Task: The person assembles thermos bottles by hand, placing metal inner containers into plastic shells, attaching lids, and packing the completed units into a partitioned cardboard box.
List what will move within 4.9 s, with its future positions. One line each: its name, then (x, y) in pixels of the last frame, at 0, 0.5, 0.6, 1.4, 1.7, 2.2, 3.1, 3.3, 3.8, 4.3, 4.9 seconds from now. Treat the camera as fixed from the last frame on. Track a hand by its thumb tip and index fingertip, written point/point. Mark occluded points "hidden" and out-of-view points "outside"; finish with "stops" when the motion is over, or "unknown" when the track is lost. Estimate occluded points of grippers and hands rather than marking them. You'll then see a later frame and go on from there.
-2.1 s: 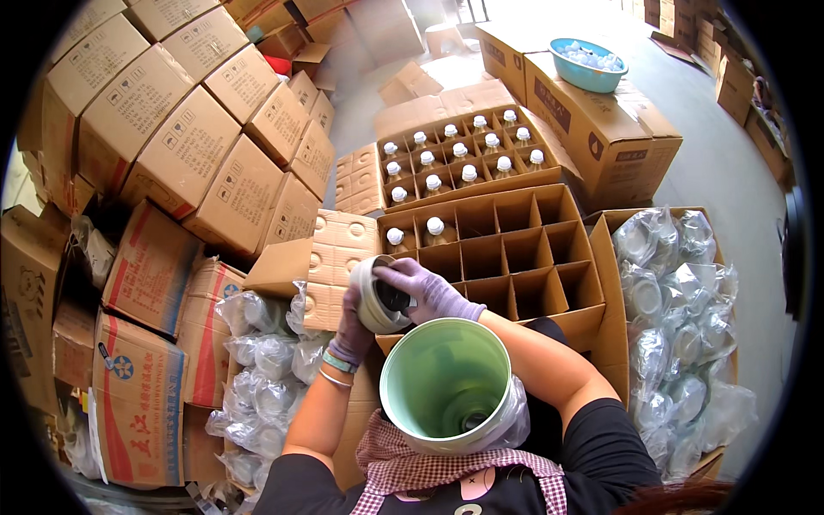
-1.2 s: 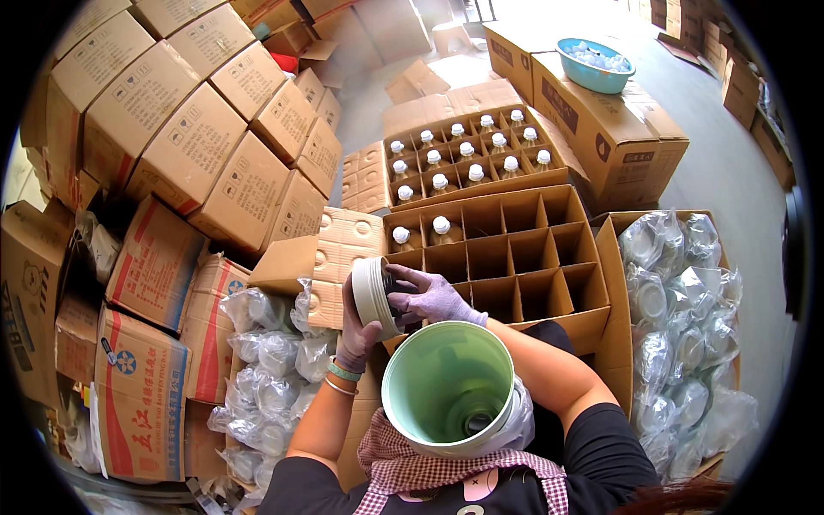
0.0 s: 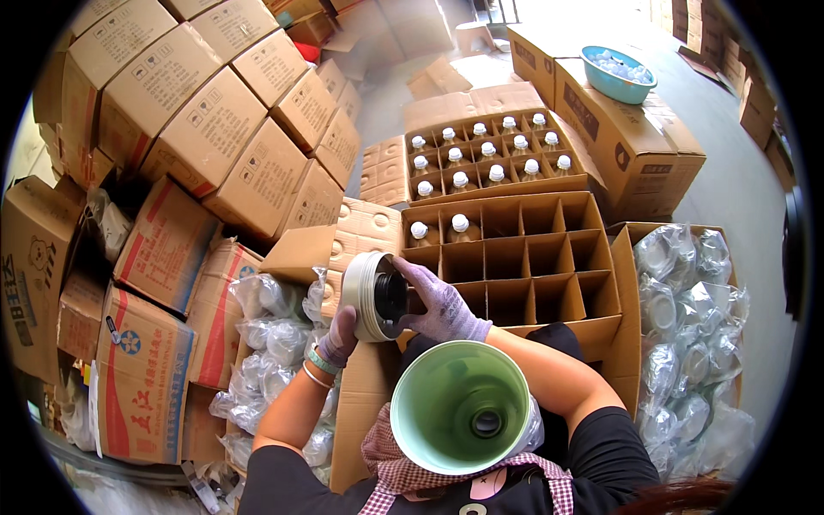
grey round thermos base cap: (373, 296) (381, 301) (378, 300) (373, 299) (383, 287) (398, 288) (408, 285) (395, 282) (425, 267) (434, 272) (321, 287)
left hand: (348, 309)/(372, 273) (380, 331)/(366, 269) (364, 318)/(363, 269) (356, 285)/(386, 275) (379, 305)/(364, 254) (411, 324)/(385, 251) (425, 316)/(425, 288) (445, 276)/(443, 248) (486, 242)/(481, 220) (498, 225)/(497, 214) (283, 302)/(301, 287)
right hand: (400, 324)/(392, 262) (402, 320)/(392, 266) (404, 327)/(385, 272) (392, 318)/(384, 286) (407, 291)/(412, 258) (407, 286)/(403, 258) (411, 274)/(411, 266) (397, 271)/(406, 271) (408, 248)/(409, 251) (401, 250)/(412, 249) (416, 275)/(393, 303)

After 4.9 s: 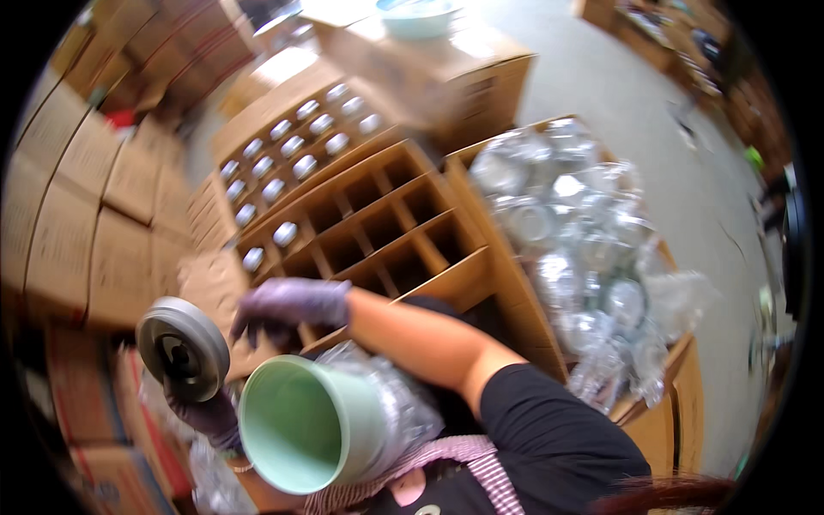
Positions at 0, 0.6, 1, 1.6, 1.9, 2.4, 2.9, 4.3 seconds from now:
green thermos shell in plastic bag: (332, 420) (324, 352) (312, 369) (343, 403) (353, 381) (366, 371) (357, 376) (361, 366)
grey round thermos base cap: (183, 349) (191, 364) (184, 350) (201, 439) (255, 417) (275, 411) (235, 362) (298, 303)
silver thermos liner: (288, 237) (300, 224) (188, 187) (231, 320) (284, 342) (299, 328) hidden hidden
left hand: (161, 381)/(168, 358) (215, 356)/(242, 356) (205, 326)/(211, 291) (204, 397)/(202, 343) (258, 385)/(257, 349) (276, 375)/(268, 329) (191, 382)/(197, 333) (338, 335)/(304, 317)
right hand: (239, 303)/(237, 338) (296, 225)/(289, 218) (193, 155)/(209, 122) (341, 362)/(306, 252) (306, 279)/(289, 247) (296, 356)/(303, 320) (311, 343)/(287, 327) (312, 242)/(304, 278)

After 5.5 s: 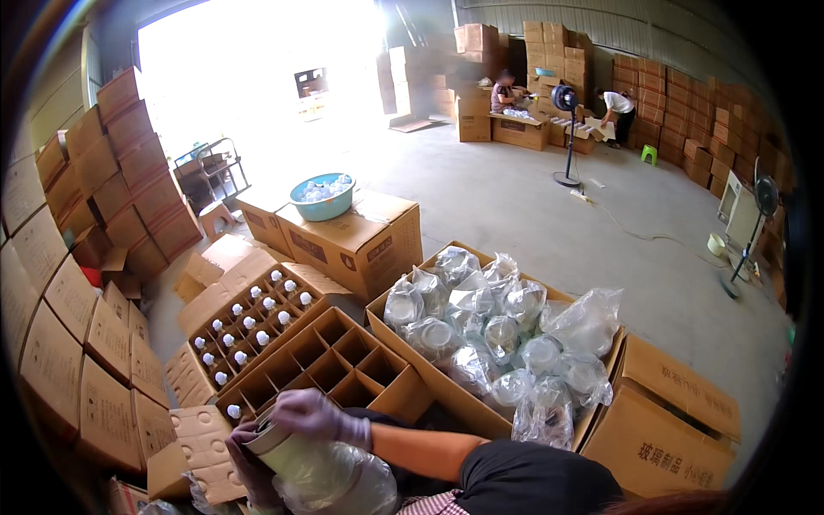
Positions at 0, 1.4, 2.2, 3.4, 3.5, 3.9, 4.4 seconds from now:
green thermos shell in plastic bag: (324, 471) (321, 469) (371, 479) outside outside (215, 497) (180, 506)
grey round thermos base cap: (268, 431) (293, 422) (364, 431) hidden hidden hidden hidden
left hand: (234, 440)/(257, 429) (275, 429)/(274, 444) (359, 499)/(341, 489) outside outside outside outside
right hand: (274, 419)/(283, 426) (309, 421)/(318, 414) (359, 433)/(397, 420) (313, 465)/(300, 437) (353, 456)/(333, 432) (224, 478)/(217, 421) (145, 509)/(126, 485)

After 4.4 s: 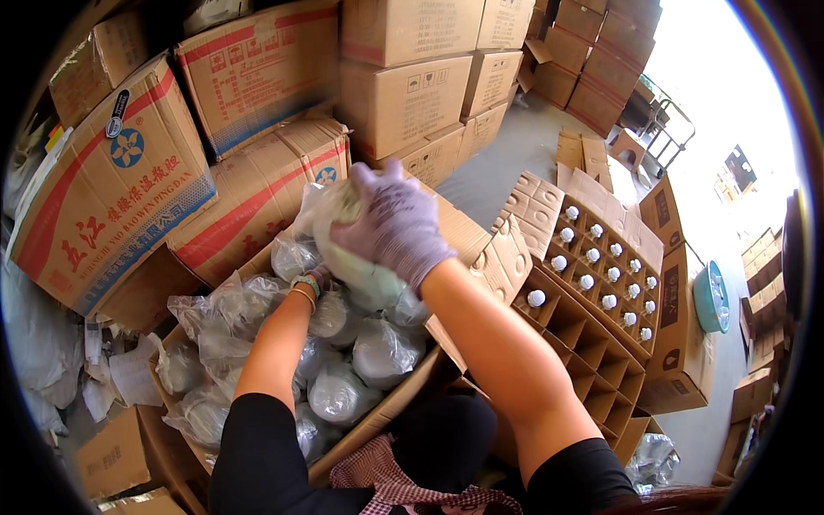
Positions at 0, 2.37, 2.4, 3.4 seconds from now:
green thermos shell in plastic bag: hidden (585, 422) (588, 421) (535, 481)
grey round thermos base cap: hidden (699, 383) (695, 392) (611, 473)
left hand: (348, 263)/(341, 262) (521, 499)/(545, 450) (535, 500)/(555, 450) (591, 396)/(593, 391)
right hand: (341, 227)/(362, 177) (601, 465)/(630, 412) (587, 466)/(632, 414) (564, 499)/(596, 489)

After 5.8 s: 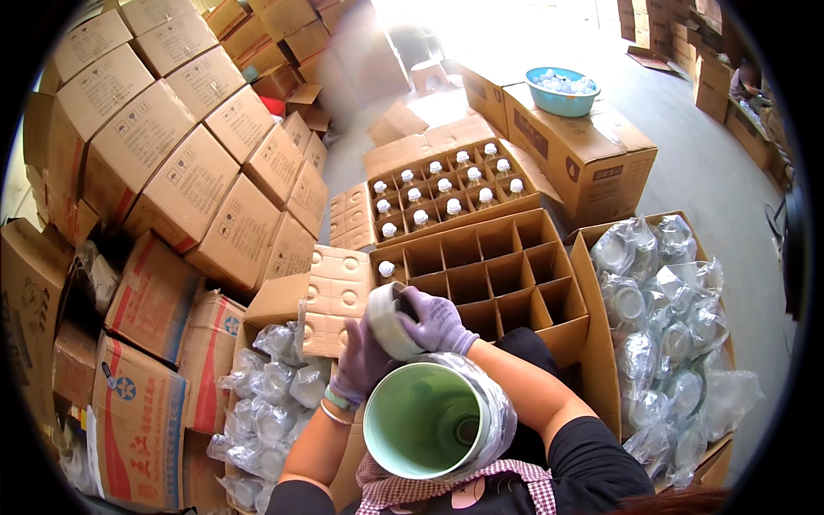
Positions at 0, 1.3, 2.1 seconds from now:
green thermos shell in plastic bag: (435, 417) (435, 417) (449, 378)
grey round thermos base cap: (394, 319) (409, 301) (329, 371)
left hand: (359, 318)/(390, 296) (422, 339)/(412, 285) (369, 334)/(391, 330)
right hand: (395, 315)/(400, 293) (423, 295)/(390, 300) (385, 276)/(388, 269)

